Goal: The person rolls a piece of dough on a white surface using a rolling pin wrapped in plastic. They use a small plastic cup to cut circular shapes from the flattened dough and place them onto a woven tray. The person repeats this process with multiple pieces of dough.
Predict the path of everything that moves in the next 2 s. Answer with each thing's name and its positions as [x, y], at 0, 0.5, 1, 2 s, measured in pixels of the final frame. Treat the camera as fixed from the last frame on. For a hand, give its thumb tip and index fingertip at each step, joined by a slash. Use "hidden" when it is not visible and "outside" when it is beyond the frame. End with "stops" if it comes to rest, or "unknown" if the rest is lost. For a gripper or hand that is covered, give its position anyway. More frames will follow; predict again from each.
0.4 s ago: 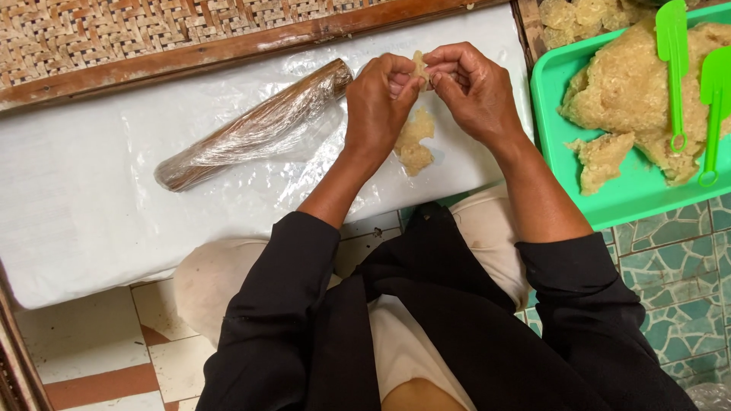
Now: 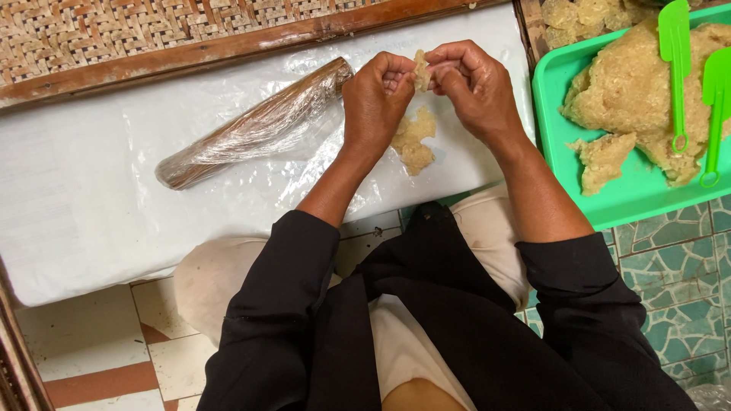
left hand: [413, 81]/[412, 75] [427, 93]/[413, 76] [409, 85]/[409, 80] [413, 91]/[401, 76]
right hand: [438, 78]/[430, 62] [434, 79]/[433, 65] [436, 77]/[432, 67] [424, 85]/[429, 67]

